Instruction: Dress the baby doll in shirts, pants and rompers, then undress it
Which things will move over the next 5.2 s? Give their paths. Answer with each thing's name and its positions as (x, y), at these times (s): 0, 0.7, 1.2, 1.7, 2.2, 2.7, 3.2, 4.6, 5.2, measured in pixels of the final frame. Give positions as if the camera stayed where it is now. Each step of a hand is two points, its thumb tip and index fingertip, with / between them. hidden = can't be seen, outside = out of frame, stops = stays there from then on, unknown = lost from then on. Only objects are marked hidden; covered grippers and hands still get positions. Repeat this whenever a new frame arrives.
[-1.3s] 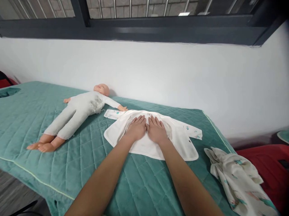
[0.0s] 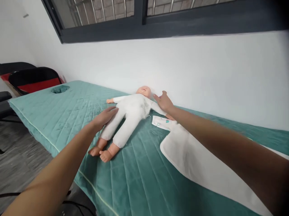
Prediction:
baby doll with white cloth body: (132, 107) (143, 95) (261, 150) (237, 151) (228, 157) (237, 161) (248, 167) (242, 169) (239, 169)
white printed baby shirt: (203, 159) (203, 159) (203, 159) (203, 159) (199, 167) (200, 161) (206, 162) (204, 164) (205, 166)
left hand: (119, 108)/(119, 108) (128, 92)/(135, 101) (259, 151)/(231, 138) (210, 140)/(194, 134) (189, 137)/(184, 133) (181, 129)/(179, 130) (176, 129)/(175, 129) (183, 132)/(182, 132) (197, 140)/(196, 140)
right hand: (153, 94)/(163, 92) (152, 72)/(161, 75) (251, 105)/(242, 108) (242, 115)/(238, 119) (186, 128)/(184, 120) (193, 128)/(193, 124) (201, 133)/(201, 130) (200, 137)/(202, 134) (201, 136)/(202, 135)

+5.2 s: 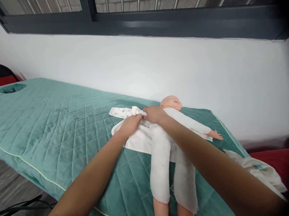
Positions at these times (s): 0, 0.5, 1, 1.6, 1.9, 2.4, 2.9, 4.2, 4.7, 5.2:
baby doll with white cloth body: (163, 134) (164, 132) (169, 128) (157, 127) (159, 130) (156, 130) (159, 129) (170, 137) (157, 123) (153, 117)
white printed baby shirt: (142, 137) (141, 135) (141, 135) (178, 147) (177, 149) (145, 119) (145, 122) (182, 146) (179, 144) (177, 143)
left hand: (139, 119)/(141, 120) (133, 112)/(131, 111) (137, 114)/(135, 113) (152, 103)/(151, 107) (159, 108)/(156, 110) (136, 141)/(131, 128) (149, 147)/(151, 150) (172, 118)/(169, 121) (201, 133)/(196, 130) (190, 123)/(192, 122)
right hand: (142, 116)/(146, 115) (148, 108)/(148, 106) (188, 122)/(189, 128) (175, 121)/(176, 123) (170, 122)/(170, 122) (169, 123)/(169, 122) (169, 123)/(169, 122) (192, 121)/(189, 124) unknown

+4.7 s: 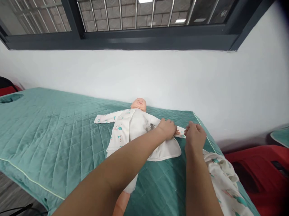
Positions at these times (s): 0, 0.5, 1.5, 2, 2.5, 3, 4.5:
baby doll with white cloth body: (139, 125) (135, 120) (133, 120) (133, 121) (134, 134) (129, 144) (133, 145)
white printed baby shirt: (156, 143) (158, 143) (158, 137) (158, 134) (147, 129) (137, 118) (132, 128)
left hand: (176, 132)/(173, 129) (166, 124)/(169, 122) (168, 125)/(161, 126) (161, 125)/(161, 122) (144, 113)/(143, 112) (136, 112)/(137, 107) (110, 150)/(113, 140)

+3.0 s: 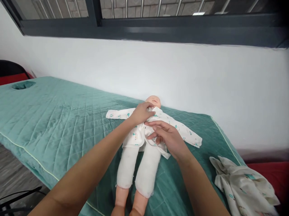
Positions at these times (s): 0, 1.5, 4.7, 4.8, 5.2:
white printed baby shirt: (156, 119) (150, 129) (156, 124) (156, 124) (156, 119)
left hand: (154, 112)/(155, 107) (125, 150)/(127, 139) (115, 110)/(112, 106) (118, 110)/(113, 104) (149, 130)/(151, 125)
right hand: (154, 125)/(149, 124) (165, 161)/(166, 149) (201, 130)/(205, 128) unknown

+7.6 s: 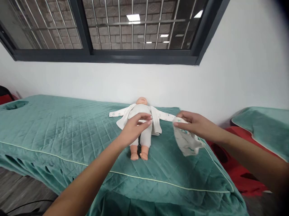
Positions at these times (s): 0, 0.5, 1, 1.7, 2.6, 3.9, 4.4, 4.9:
baby doll with white cloth body: (141, 111) (141, 111) (141, 111) (141, 111) (141, 111) (140, 117) stops
white printed baby pants: (187, 139) (162, 128) (129, 125) (133, 137) (136, 142) (140, 153) (142, 162) (139, 158)
left hand: (151, 121)/(152, 117) (156, 94)/(146, 91) (143, 85)/(136, 87) (132, 111)/(136, 111) (138, 128)/(141, 125) (150, 143)/(147, 144) (150, 153)/(145, 153) (149, 149)/(149, 147)
right hand: (174, 124)/(176, 125) (168, 102)/(176, 103) (139, 104)/(136, 96) (135, 118)/(135, 123) (139, 131)/(135, 131) (149, 147)/(144, 143) (145, 158)/(142, 153) (150, 153)/(149, 143)

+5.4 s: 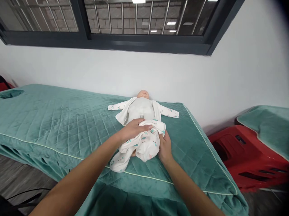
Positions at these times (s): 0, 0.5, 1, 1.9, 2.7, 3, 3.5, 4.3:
white printed baby pants: (142, 144) (145, 131) (137, 128) (131, 131) (135, 130) (140, 131) (138, 131) (141, 146)
left hand: (154, 126)/(152, 127) (152, 114)/(148, 117) (138, 113)/(139, 115) (134, 112)/(133, 115) (133, 114)/(134, 114) (136, 122)/(138, 118) (132, 117)/(136, 117) (133, 152)/(133, 150)
right hand: (158, 130)/(156, 126) (158, 115)/(158, 117) (144, 120)/(144, 113) (133, 125)/(129, 121) (134, 120)/(131, 118) (135, 115)/(135, 115) (133, 119)/(132, 117) (138, 129)/(136, 130)

